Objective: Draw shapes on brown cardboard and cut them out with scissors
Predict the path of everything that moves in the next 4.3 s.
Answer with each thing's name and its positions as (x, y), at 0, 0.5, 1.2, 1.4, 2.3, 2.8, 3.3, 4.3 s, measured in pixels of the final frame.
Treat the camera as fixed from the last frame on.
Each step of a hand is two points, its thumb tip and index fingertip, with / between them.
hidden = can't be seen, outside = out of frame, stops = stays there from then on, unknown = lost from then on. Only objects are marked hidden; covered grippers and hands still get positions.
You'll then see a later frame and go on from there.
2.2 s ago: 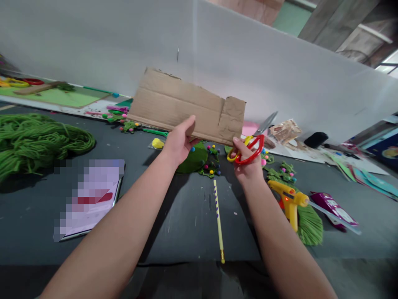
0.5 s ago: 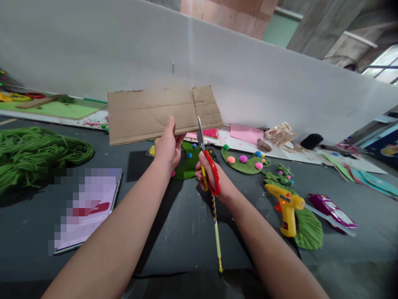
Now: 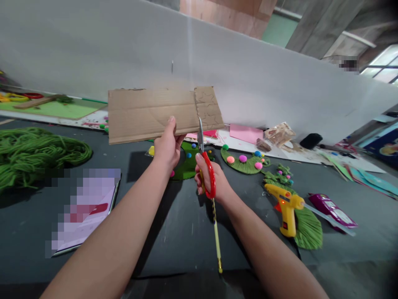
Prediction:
scissors with red and yellow handles: (205, 159) (204, 161) (217, 151) (225, 147) (230, 138) (221, 126) (224, 128) (243, 150)
large brown cardboard sheet: (162, 114) (162, 115) (165, 114) (178, 120) (192, 113) (190, 111) (182, 126) (191, 143)
small cardboard piece with drawn shapes: hidden (210, 106) (190, 150) (191, 149) (197, 147) (199, 138) (209, 144) (212, 144)
left hand: (174, 117)/(175, 120) (175, 119)/(175, 122) (184, 120)/(181, 123) (198, 131)/(196, 131) (197, 154)/(193, 149) (192, 140)/(196, 138) (199, 138)/(201, 141) (197, 138)/(193, 136)
right hand: (196, 153)/(197, 172) (194, 158)/(198, 177) (205, 149)/(206, 160) (209, 149)/(211, 155) (219, 127)/(222, 133) (214, 115)/(212, 120) (211, 131)/(209, 134) (225, 143)/(228, 149)

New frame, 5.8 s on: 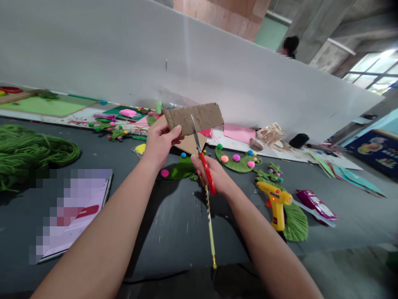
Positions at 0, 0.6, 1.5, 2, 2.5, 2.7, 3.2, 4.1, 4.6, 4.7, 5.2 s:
scissors with red and yellow handles: (203, 159) (203, 161) (205, 160) (207, 159) (207, 159) (203, 160) (205, 159) (205, 158) (203, 161) (202, 162) (194, 171)
small cardboard piece with drawn shapes: (194, 120) (196, 122) (199, 126) (202, 128) (203, 128) (199, 130) (201, 130) (201, 130) (198, 129) (195, 130) (177, 134)
left hand: (180, 123)/(181, 125) (186, 127)/(184, 128) (189, 131)/(189, 133) (193, 134)/(191, 133) (190, 129)/(190, 133) (190, 128)/(188, 130) (189, 130)/(188, 133) (191, 131)/(188, 130) (184, 126)/(187, 126) (180, 124)/(188, 124) (156, 114)/(197, 124)
right hand: (190, 161)/(199, 170) (193, 159)/(199, 175) (194, 155)/(199, 175) (194, 155)/(197, 170) (196, 156)/(203, 172) (192, 158)/(201, 172) (194, 156)/(201, 173) (193, 157)/(198, 172) (191, 156)/(200, 178) (190, 156)/(199, 182) (196, 156)/(195, 194)

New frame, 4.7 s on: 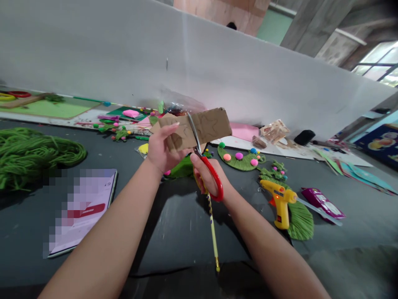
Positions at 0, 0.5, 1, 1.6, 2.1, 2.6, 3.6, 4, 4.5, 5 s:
scissors with red and yellow handles: (203, 160) (196, 169) (205, 161) (211, 156) (210, 156) (212, 150) (217, 149) (214, 150) (213, 150) (210, 150)
small cardboard piece with drawn shapes: (197, 129) (179, 133) (188, 121) (205, 127) (201, 128) (189, 139) (199, 154) (196, 158) (194, 159) (190, 161)
smartphone with lit screen: (84, 211) (84, 211) (84, 211) (84, 211) (84, 211) (84, 211) (105, 202) (127, 180) (121, 169) (116, 159)
left hand: (181, 123)/(189, 123) (157, 114)/(199, 123) (191, 130)/(194, 130) (190, 124)/(189, 128) (189, 129)/(191, 132) (190, 145)/(189, 143) (127, 168)/(122, 166) (136, 154)/(130, 153) unknown
right hand: (192, 154)/(201, 180) (198, 155)/(197, 192) (211, 148)/(207, 185) (199, 152)/(210, 169) (197, 156)/(212, 170) (202, 149)/(205, 165) (204, 153)/(211, 160) (201, 155)/(212, 165) (198, 156)/(211, 166) (194, 158)/(206, 167)

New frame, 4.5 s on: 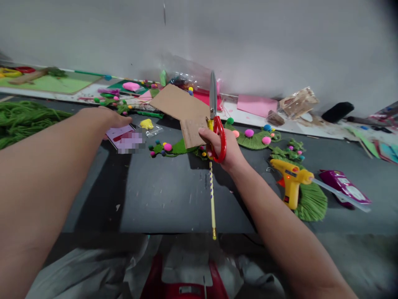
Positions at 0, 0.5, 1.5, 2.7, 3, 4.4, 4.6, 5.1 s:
scissors with red and yellow handles: (215, 122) (212, 123) (213, 129) (203, 136) (203, 137) (210, 132) (211, 132) (209, 140)
small cardboard piece with drawn shapes: (193, 132) (190, 134) (166, 93) (167, 91) (167, 91) (150, 92) (156, 94) (165, 95)
smartphone with lit screen: (124, 145) (115, 132) stops
right hand: (198, 129)/(213, 141) (194, 131)/(207, 142) (201, 133)/(215, 144) (190, 142)/(209, 150) (189, 142)/(209, 152) (198, 134)/(215, 150) (200, 137)/(218, 149) (197, 146)/(215, 153)

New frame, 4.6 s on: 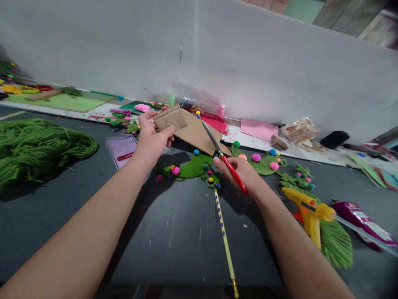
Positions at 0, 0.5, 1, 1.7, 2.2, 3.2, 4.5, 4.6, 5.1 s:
scissors with red and yellow handles: (223, 158) (222, 166) (217, 168) stops
small cardboard piece with drawn shapes: (170, 119) (180, 121) (182, 122) stops
left hand: (176, 129)/(158, 115) (174, 122)/(168, 116) (174, 121)/(170, 113) stops
right hand: (212, 162)/(230, 175) (210, 172)/(227, 180) (205, 174)/(226, 179) (203, 174)/(227, 178) (203, 174)/(227, 178) (204, 175)/(227, 179) (203, 176)/(228, 180) (203, 176)/(228, 181) (202, 174)/(225, 183)

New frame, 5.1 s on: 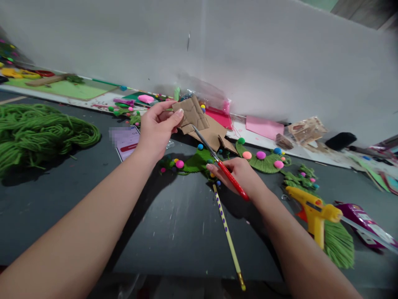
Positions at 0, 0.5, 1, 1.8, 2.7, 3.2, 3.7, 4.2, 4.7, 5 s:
scissors with red and yellow handles: (220, 164) (221, 162) (224, 164) (223, 163) (223, 163) (228, 161) (274, 136) (272, 143) (278, 140) (263, 142)
small cardboard piece with drawn shapes: (191, 115) (179, 108) (188, 114) (193, 117) (192, 117) (182, 111) (219, 139) (214, 140) (217, 141) (212, 136)
left hand: (183, 112)/(179, 103) (172, 108)/(167, 104) (180, 113)/(173, 105) (185, 117)/(181, 107) (184, 116)/(179, 107) (183, 116)/(173, 107) (225, 146)/(221, 137) (221, 151)/(217, 141) (220, 148)/(212, 135) (219, 146)/(207, 131)
right hand: (207, 168)/(230, 179) (210, 171)/(234, 178) (210, 169)/(233, 179) (211, 170)/(234, 177) (209, 171)/(233, 179) (215, 168)/(236, 176) (241, 140)/(248, 148) (241, 142)/(252, 148) (247, 145)/(257, 145) (235, 141)/(239, 151)

